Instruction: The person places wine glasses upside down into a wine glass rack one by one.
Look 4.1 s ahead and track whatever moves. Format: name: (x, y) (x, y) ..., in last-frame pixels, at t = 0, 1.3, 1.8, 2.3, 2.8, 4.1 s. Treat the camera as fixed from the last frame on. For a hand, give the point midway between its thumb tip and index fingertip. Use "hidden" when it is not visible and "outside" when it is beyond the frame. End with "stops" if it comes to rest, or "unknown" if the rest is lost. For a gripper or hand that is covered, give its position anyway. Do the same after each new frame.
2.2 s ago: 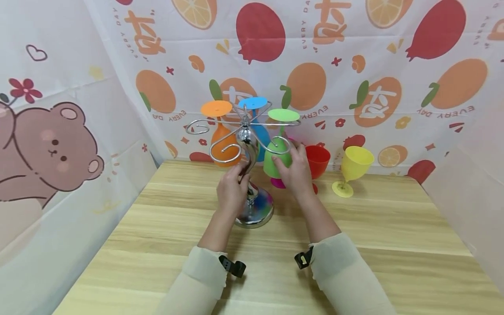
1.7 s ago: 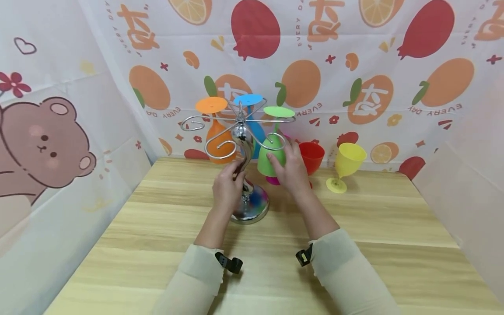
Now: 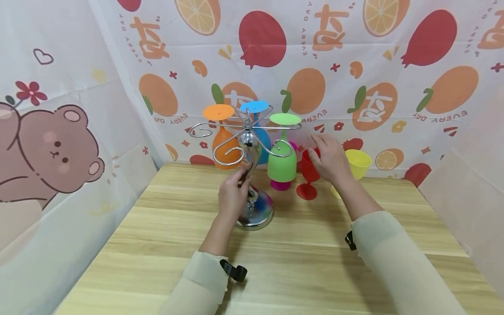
red plastic wine glass: (310, 170) (310, 170) (317, 170) (329, 178) (341, 181) (364, 172)
left hand: (237, 173) (237, 174) (237, 175) (236, 177) (236, 173) (270, 191)
right hand: (297, 143) (290, 154) (299, 156) (314, 156) (323, 156) (315, 163)

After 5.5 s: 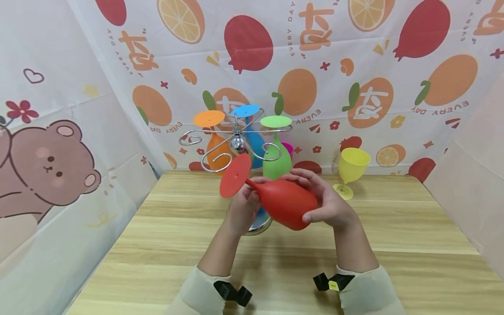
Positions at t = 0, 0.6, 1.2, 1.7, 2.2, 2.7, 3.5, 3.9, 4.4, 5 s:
red plastic wine glass: (278, 199) (274, 201) (287, 180) (284, 177) (279, 173) (277, 171) (271, 169) (271, 170) (273, 172) (275, 173)
left hand: (250, 185) (252, 184) (270, 187) (269, 187) (264, 181) (261, 178) (257, 177) (258, 179) stops
right hand: (281, 195) (264, 204) (277, 186) (275, 181) (276, 176) (275, 175) (272, 175) (272, 177) (272, 179) (274, 180)

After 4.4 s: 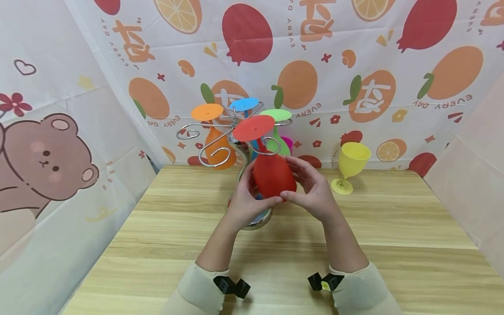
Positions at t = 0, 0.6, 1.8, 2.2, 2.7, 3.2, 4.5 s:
left hand: (257, 176) (260, 177) (253, 177) (253, 180) (252, 180) (249, 180) (234, 165)
right hand: (271, 175) (273, 176) (268, 179) (265, 181) stops

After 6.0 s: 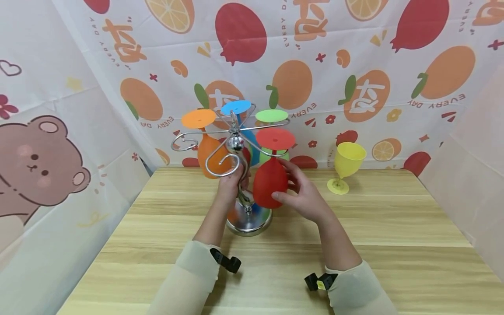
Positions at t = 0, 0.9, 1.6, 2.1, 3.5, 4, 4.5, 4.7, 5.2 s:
chrome wine glass rack: (242, 163) (253, 164) (254, 161) (247, 160) (226, 159) stops
red plastic wine glass: (270, 175) (287, 166) stops
magenta plastic wine glass: (268, 180) (268, 180) (268, 180) (268, 180) (268, 180) (263, 181) (288, 146) (301, 149) (312, 166)
left hand: (231, 170) (245, 171) (247, 172) (244, 174) (238, 177) (235, 177) (238, 177) (242, 176) (249, 171)
right hand: (262, 177) (278, 166) (282, 164) (300, 155) (270, 147) (267, 154) (282, 155) (291, 159) (293, 150)

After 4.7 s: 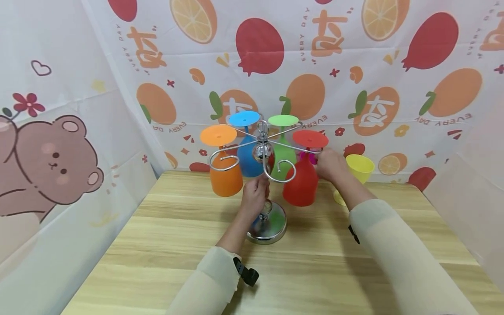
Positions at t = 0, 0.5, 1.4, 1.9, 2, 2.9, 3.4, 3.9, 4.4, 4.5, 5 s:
magenta plastic wine glass: (312, 158) (322, 175) (323, 188) (323, 180) (324, 180) (354, 183) (377, 195) (361, 199) (349, 200) (349, 200) (341, 202)
left hand: (254, 183) (262, 178) (261, 179) (262, 177) (261, 179) (260, 180) (261, 180) (258, 179) (252, 183) (253, 183) (267, 196)
right hand: (301, 168) (302, 159) (301, 165) (303, 162) (303, 158) (346, 156) (382, 167) (368, 174) (356, 174) (355, 174) (347, 176)

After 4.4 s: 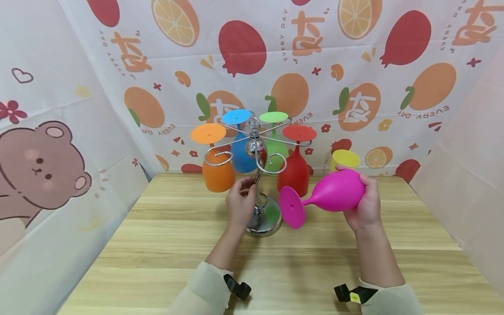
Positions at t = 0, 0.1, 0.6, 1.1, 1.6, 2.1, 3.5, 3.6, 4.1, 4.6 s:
magenta plastic wine glass: (331, 193) (331, 193) (323, 196) (319, 197) (310, 201) (303, 202) (246, 197) (242, 194) (240, 180) (239, 177)
left hand: (240, 182) (241, 181) (253, 193) (288, 203) (287, 201) (275, 199) (220, 182) (215, 179) (221, 181) (221, 179)
right hand: (338, 168) (337, 169) (330, 171) (327, 172) (317, 175) (310, 183) (239, 204) (236, 200) (234, 189) (234, 189)

